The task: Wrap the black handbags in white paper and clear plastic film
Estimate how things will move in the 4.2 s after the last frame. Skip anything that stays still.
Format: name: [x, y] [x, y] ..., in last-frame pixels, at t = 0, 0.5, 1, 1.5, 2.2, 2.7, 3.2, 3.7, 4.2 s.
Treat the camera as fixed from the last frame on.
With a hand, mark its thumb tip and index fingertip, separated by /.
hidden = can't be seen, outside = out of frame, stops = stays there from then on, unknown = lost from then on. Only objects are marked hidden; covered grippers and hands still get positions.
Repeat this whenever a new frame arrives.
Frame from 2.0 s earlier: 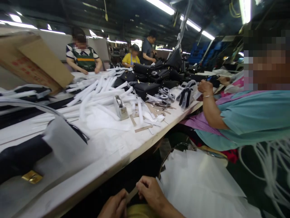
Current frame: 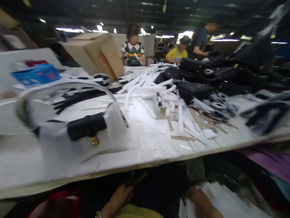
black handbag with white wrapping: [82, 133] [82, 133] [82, 133] [82, 133] [82, 133] [84, 127] [85, 128] [83, 135] [94, 145]
white foam sheet: hidden hidden [150, 189] [120, 180] [86, 146] [86, 137] [86, 137] [82, 135] [90, 132]
brown cardboard strip: [138, 180] [160, 170] hidden hidden hidden hidden hidden hidden hidden
left hand: [136, 183]/[134, 191] [152, 176]/[156, 164] [152, 177]/[157, 158] [85, 207]/[88, 197] [54, 152]/[44, 156] [54, 144]/[39, 136] [60, 141]/[57, 133] [47, 137]/[52, 131] [61, 141]/[65, 124]

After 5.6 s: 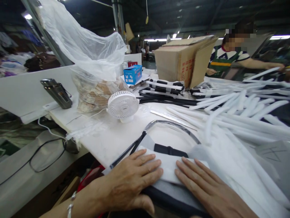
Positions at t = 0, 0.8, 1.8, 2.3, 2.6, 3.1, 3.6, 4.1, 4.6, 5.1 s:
white foam sheet: [169, 168] [172, 167] [171, 168] [169, 167] [169, 166] [170, 166] [161, 167] [165, 166] [160, 167] [161, 168]
left hand: [156, 214]/[165, 173] [154, 160]/[153, 151] [152, 182]/[168, 173] [153, 183]/[167, 173] [140, 178]/[158, 173] [178, 206]/[181, 173] [171, 199]/[177, 172] [169, 194]/[178, 173] [173, 201]/[174, 172] [162, 204]/[155, 162]
right hand: [189, 211]/[176, 174] [178, 213]/[173, 176] [203, 208]/[174, 178] [190, 198]/[173, 179] [191, 198]/[171, 178] [188, 197]/[172, 178] [174, 195]/[167, 161] [180, 211]/[175, 169] [164, 190]/[164, 167] [165, 183]/[165, 165]

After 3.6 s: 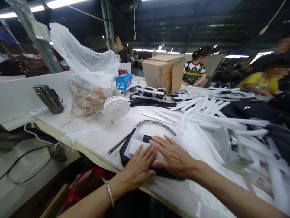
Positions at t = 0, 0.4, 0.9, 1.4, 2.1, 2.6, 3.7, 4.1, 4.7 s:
white foam sheet: [147, 150] [151, 150] [147, 150] [148, 152] [153, 149] [155, 153] hidden hidden [153, 148]
white foam tube: hidden hidden hidden hidden hidden hidden hidden [218, 126] outside
left hand: [155, 172]/[158, 152] [153, 169]/[159, 152] [155, 170]/[156, 152] [148, 173]/[143, 147] [149, 158]/[159, 147] [149, 156]/[159, 149] unknown
right hand: [155, 163]/[151, 144] [161, 178]/[158, 150] [150, 166]/[149, 147] [152, 165]/[150, 150] [147, 167]/[147, 146] [175, 167]/[165, 145] [207, 135]/[206, 131] [224, 132]/[225, 131] outside

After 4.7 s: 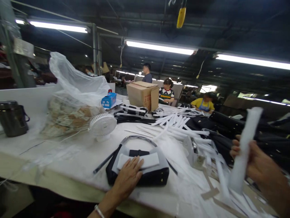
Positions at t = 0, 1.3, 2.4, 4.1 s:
black handbag with white wrapping: [138, 165] [140, 166] [139, 165] [138, 159]
white foam sheet: [138, 161] [141, 163] [139, 162] [137, 154]
white foam tube: [245, 150] [149, 180] [134, 181] [135, 168]
left hand: [139, 172]/[143, 162] [140, 193]/[144, 164] [139, 183]/[144, 165] unknown
right hand: [243, 144]/[236, 141] [137, 181]/[135, 185] [149, 175]/[143, 166] [150, 167]/[145, 162]

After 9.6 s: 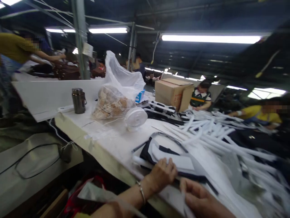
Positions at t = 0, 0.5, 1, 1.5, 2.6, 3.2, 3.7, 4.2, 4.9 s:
black handbag with white wrapping: hidden [170, 159] [169, 151] [167, 151] [174, 162] [174, 167] stops
white foam sheet: hidden [171, 154] [159, 140] [166, 148] [176, 153] [174, 160] [174, 166] stops
white foam tube: hidden [173, 170] [168, 154] hidden [174, 162] [178, 180] hidden hidden hidden
clear plastic film strip: [185, 203] outside hidden hidden [152, 195] outside [184, 154] [177, 149] [185, 187]
right hand: [187, 199]/[187, 202] outside unknown

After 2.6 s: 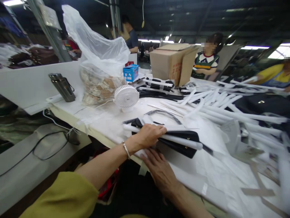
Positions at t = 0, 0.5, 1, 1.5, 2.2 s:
black handbag with white wrapping: [165, 136] [165, 141] stops
white foam sheet: [168, 128] [165, 135] [165, 139] stops
white foam tube: [165, 136] [169, 151] hidden hidden hidden
clear plastic film strip: [144, 165] [174, 189] [178, 127] [172, 124] [172, 158]
left hand: [156, 136]/[163, 133] [164, 145]/[169, 141] [165, 152]/[168, 146] [165, 153]/[168, 147] [163, 151]/[172, 142]
right hand: [151, 165]/[142, 157] [182, 196]/[170, 186] [176, 126]/[180, 129] [171, 124]/[175, 124] [175, 159]/[167, 156]

